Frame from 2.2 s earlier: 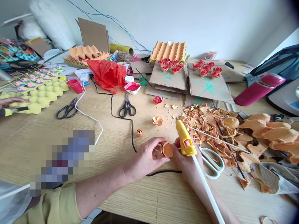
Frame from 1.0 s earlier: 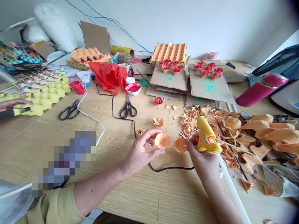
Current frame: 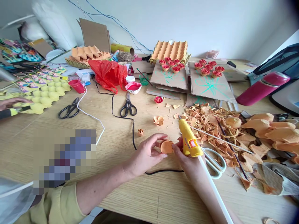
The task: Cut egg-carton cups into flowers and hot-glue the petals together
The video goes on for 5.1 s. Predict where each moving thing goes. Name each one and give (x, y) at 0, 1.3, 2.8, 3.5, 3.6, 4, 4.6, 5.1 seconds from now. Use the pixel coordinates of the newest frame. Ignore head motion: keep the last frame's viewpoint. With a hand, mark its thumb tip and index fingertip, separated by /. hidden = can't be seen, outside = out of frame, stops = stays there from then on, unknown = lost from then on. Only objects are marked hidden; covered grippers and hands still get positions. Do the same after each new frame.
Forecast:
yellow hot glue gun: (189, 139) (185, 140) (189, 138) (195, 138) (198, 137) (195, 138) (193, 139) (193, 142)
orange egg-carton petal cup: (164, 148) (163, 150) (163, 149) (163, 149) (164, 147) (158, 148) (157, 147) (157, 133)
orange egg-carton petal cup: (167, 147) (166, 149) (166, 148) (171, 150) (173, 148) (169, 150) (169, 150) (153, 147)
left hand: (166, 156)/(167, 138) (166, 143)/(170, 140) (164, 144)/(171, 144) (170, 163)/(169, 145) (168, 159)/(167, 145) (154, 143)/(161, 141) (153, 144)/(165, 141) (156, 137)/(154, 138)
right hand: (172, 143)/(178, 141) (171, 144)/(176, 143) (172, 145)/(176, 141) (176, 142)/(182, 142) (177, 142)/(183, 142) (175, 143)/(182, 141) (174, 143)/(180, 140) (181, 143)/(178, 143)

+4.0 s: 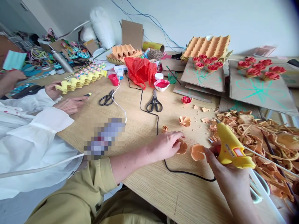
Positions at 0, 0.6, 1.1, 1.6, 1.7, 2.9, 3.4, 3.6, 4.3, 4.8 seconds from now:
yellow hot glue gun: (232, 147) (235, 148) (242, 150) (228, 161) (227, 160) (220, 161) (220, 161) (219, 161) (225, 161) (229, 161)
orange egg-carton petal cup: (182, 147) (184, 147) (187, 132) (181, 124) stops
orange egg-carton petal cup: (198, 152) (198, 153) (181, 146) stops
left hand: (179, 142)/(186, 142) (180, 143)/(193, 142) (186, 136)/(183, 137) (182, 126)/(177, 126) (182, 126)/(177, 127) (183, 128)/(176, 129) (183, 126)/(176, 126) (183, 126)/(176, 126) (182, 126)/(176, 127) (183, 128)/(179, 130)
right hand: (204, 147)/(212, 147) (203, 147)/(210, 145) (214, 148)/(209, 148) (199, 159)/(198, 165) (199, 159)/(198, 165) (196, 159)/(198, 171) (197, 159)/(198, 169) (196, 159)/(197, 169) (199, 158)/(198, 166) (199, 159)/(200, 166)

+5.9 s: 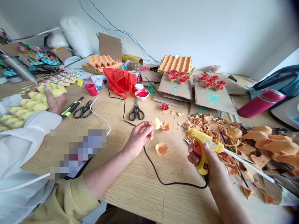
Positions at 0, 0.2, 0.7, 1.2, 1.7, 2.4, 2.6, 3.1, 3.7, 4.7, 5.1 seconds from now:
yellow hot glue gun: (204, 146) (223, 156) (197, 151) (194, 156) (188, 155) (181, 140) stops
orange egg-carton petal cup: (156, 124) (153, 122) (151, 120) (138, 109) (156, 123) (168, 137) (172, 143) (169, 146) (166, 151) (165, 153) (166, 153)
orange egg-carton petal cup: (162, 149) (162, 149) (162, 149) (162, 149) (162, 149) (162, 149) (162, 149) (177, 145) (177, 151) (170, 152) (170, 152)
left hand: (156, 127)/(153, 128) (153, 125)/(151, 126) (151, 123)/(149, 124) (135, 112)/(134, 111) (151, 128)/(151, 127) (164, 142)/(168, 144) (166, 149)/(171, 151) (168, 151)/(171, 146) (166, 159)/(170, 145) (171, 161)/(173, 147) (172, 162)/(173, 147)
right hand: (203, 144)/(193, 148) (214, 154)/(208, 152) (198, 146)/(190, 146) (198, 157)/(194, 153) (193, 153)/(193, 155) (200, 158)/(200, 165) (188, 151)/(187, 147) (181, 143)/(182, 145) (181, 146)/(183, 150) (176, 149)/(176, 152) (176, 148)/(176, 152)

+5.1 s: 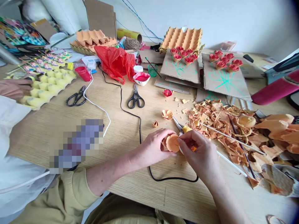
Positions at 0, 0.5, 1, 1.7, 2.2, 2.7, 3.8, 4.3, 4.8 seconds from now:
orange egg-carton petal cup: (173, 143) (172, 144) (172, 143) (172, 140) (171, 140) (171, 140) (165, 139) (167, 143) (167, 143)
left hand: (174, 153)/(176, 137) (174, 154)/(177, 138) (174, 153)/(177, 138) (177, 155)/(177, 135) (173, 153)/(178, 137) (173, 152)/(177, 135) (169, 141)/(171, 140) (168, 141)/(173, 144) (166, 144)/(173, 144)

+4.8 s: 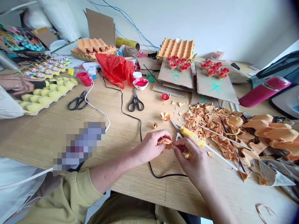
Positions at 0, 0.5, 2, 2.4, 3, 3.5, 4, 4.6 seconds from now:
left hand: (166, 144)/(171, 143) (166, 144)/(173, 145) (172, 144)/(178, 145) (164, 136)/(166, 136) (162, 142)/(165, 138) (168, 139)/(170, 132) (178, 155)/(184, 154) (175, 151)/(174, 155)
right hand: (175, 145)/(173, 148) (175, 147)/(172, 147) (173, 150)/(171, 143) (193, 144)/(198, 140) (208, 148)/(207, 140) (209, 151)/(207, 140) (192, 144)/(191, 138) (191, 153)/(191, 146)

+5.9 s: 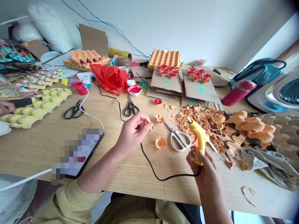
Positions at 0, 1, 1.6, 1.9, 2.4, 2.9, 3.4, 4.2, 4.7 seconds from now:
yellow hot glue gun: (199, 137) (198, 138) (213, 135) (224, 145) (213, 144) (204, 141) (195, 138) (208, 138) (193, 141)
orange egg-carton petal cup: (161, 143) (161, 143) (161, 143) (161, 143) (161, 143) (149, 142) (170, 147) (188, 144) (176, 146)
orange egg-carton petal cup: (161, 142) (161, 142) (161, 142) (161, 142) (161, 142) (149, 141) (169, 146) (187, 142) (174, 143)
left hand: (153, 124)/(148, 127) (139, 119)/(141, 124) (181, 134)/(170, 137) (124, 129)/(119, 144) (143, 135)/(146, 122) (151, 148)/(153, 138) (171, 153)/(174, 142) (152, 123)/(151, 133) (171, 144)/(181, 141)
right hand: (199, 150)/(194, 148) (185, 144)/(186, 148) (201, 142)/(195, 141) (209, 152)/(204, 152) (200, 149)/(196, 147) (194, 144)/(192, 138) (179, 144)/(180, 139) (190, 138)/(192, 138) (177, 144)/(176, 141)

